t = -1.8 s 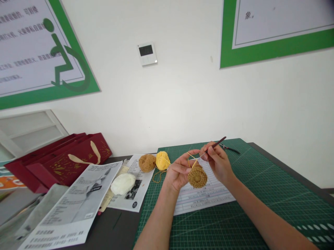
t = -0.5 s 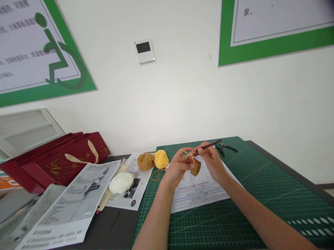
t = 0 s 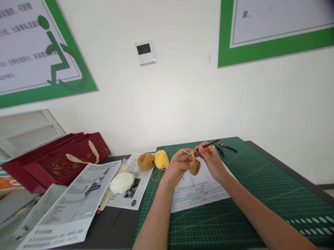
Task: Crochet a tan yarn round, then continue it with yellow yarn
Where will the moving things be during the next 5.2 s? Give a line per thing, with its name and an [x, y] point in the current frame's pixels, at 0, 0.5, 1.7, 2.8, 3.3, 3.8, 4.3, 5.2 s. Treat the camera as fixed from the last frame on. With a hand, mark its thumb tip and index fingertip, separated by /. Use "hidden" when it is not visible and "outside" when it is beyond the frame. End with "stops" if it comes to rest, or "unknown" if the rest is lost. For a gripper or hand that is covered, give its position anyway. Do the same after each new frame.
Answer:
crochet hook with dark red handle: [206, 146] [205, 146] [207, 119] [210, 105] [206, 106] stops
tan crocheted round: [195, 167] [193, 167] [188, 138] [183, 133] stops
left hand: [194, 165]/[192, 152] [193, 164]/[192, 152] [192, 129]/[187, 122] [186, 115]/[176, 107] [185, 116]/[177, 108] [186, 116]/[176, 107] [185, 115]/[174, 106] [186, 114]/[171, 104]
right hand: [200, 147]/[199, 151] [199, 147]/[199, 150] [197, 118]/[197, 122] [196, 107]/[194, 112] stops

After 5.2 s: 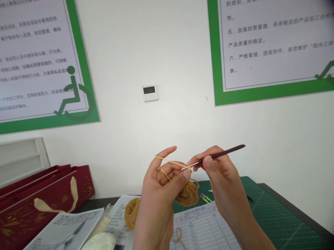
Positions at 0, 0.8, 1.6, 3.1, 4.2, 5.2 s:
crochet hook with dark red handle: [216, 155] [216, 153] [247, 169] [220, 174] [219, 186] [207, 163]
left hand: [192, 167]/[174, 148] [194, 173]/[181, 152] [194, 174]/[181, 153] [194, 175]/[178, 153] [193, 170]/[172, 148] [188, 170]/[176, 154]
right hand: [206, 156]/[201, 161] [214, 154]/[207, 161] [218, 173]/[211, 171] [198, 173]/[200, 172] [195, 177]/[194, 175] [197, 160]/[197, 167]

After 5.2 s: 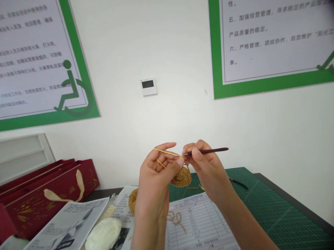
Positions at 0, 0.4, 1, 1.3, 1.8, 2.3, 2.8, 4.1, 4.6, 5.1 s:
crochet hook with dark red handle: [203, 152] [206, 154] [201, 149] [207, 147] [217, 147] [214, 148] [204, 151] [202, 153] [216, 185] [216, 150]
tan crocheted round: [181, 176] [182, 175] [184, 177] [183, 177] [183, 176] [180, 176] [181, 177] [181, 180] [187, 185] [186, 194]
left hand: [185, 159]/[174, 145] [184, 158]/[173, 143] [186, 158]/[174, 143] [187, 158]/[174, 143] [189, 159]/[174, 144] [191, 163]/[176, 147] [193, 164]/[177, 147] [185, 159]/[174, 146] [192, 165]/[180, 145] [187, 171]/[184, 149]
right hand: [194, 149]/[194, 156] [192, 153]/[190, 153] [198, 145]/[194, 155] [203, 143]/[198, 152] [207, 143]/[203, 153] [203, 146]/[202, 153] [193, 149]/[192, 157] [195, 149]/[198, 158] [190, 168]/[191, 172] [214, 149]/[210, 155]

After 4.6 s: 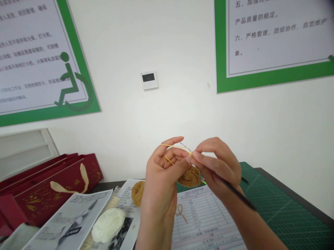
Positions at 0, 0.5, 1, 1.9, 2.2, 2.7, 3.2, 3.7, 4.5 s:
crochet hook with dark red handle: [219, 178] [220, 143] [211, 143] [210, 144] [210, 143] [209, 142] [210, 141] [217, 138] [246, 163]
tan crocheted round: [189, 177] [188, 186] [187, 176] [189, 175] [188, 174] [187, 172] stops
left hand: [195, 158]/[182, 138] [189, 164]/[186, 142] [192, 156]/[184, 141] [198, 160]/[188, 143] [197, 159]/[187, 143] [192, 158]/[185, 143] stops
right hand: [192, 161]/[194, 165] [217, 142]/[213, 148] [200, 146]/[198, 147] [200, 144]/[201, 148] [200, 143]/[201, 148] [200, 142]/[201, 147] [203, 141]/[201, 147] [211, 140]/[208, 145] [211, 161]/[205, 160]

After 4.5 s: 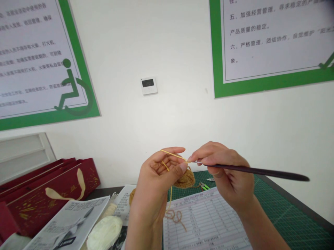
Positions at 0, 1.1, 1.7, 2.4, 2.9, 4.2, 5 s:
crochet hook with dark red handle: [243, 169] [251, 182] [214, 178] [203, 148] [217, 146] [216, 154] [222, 149]
tan crocheted round: [185, 178] [187, 178] [189, 181] [187, 178] [185, 178] [190, 179] [191, 191]
left hand: [188, 163]/[183, 150] [190, 163]/[184, 150] [193, 162]/[182, 145] [191, 164]/[184, 149] [189, 163]/[180, 144] [187, 161]/[180, 147] [189, 170]/[185, 152]
right hand: [209, 167]/[202, 166] [209, 172]/[201, 173] [193, 167]/[195, 169] [197, 144]/[197, 159] [206, 146]/[202, 153] [197, 155]/[196, 154] [216, 148]/[211, 154]

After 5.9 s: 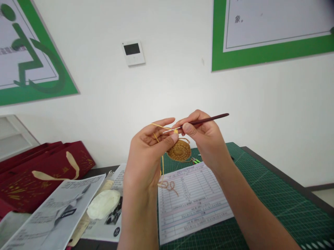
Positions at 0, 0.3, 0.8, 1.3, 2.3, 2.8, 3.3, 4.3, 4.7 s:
crochet hook with dark red handle: [199, 122] [200, 121] [203, 119] [204, 119] [207, 118] [207, 118] [207, 120] [204, 119] [204, 117]
tan crocheted round: [180, 150] [178, 150] [188, 146] [189, 149] [184, 145] [183, 147] [182, 152] [179, 150] [178, 150]
left hand: [181, 134]/[174, 120] [181, 135]/[175, 122] [154, 118]/[160, 114] [170, 129]/[174, 129] [152, 124]/[158, 145] [176, 132]/[169, 113] [184, 132]/[171, 113] [180, 132]/[169, 115] [180, 132]/[168, 114]
right hand: [183, 123]/[186, 126] [184, 123]/[187, 125] [191, 118]/[192, 123] [191, 120]/[193, 123] [193, 117]/[196, 123] [193, 118]/[195, 122] [190, 121]/[191, 124] [187, 121]/[190, 124] [189, 118]/[191, 122]

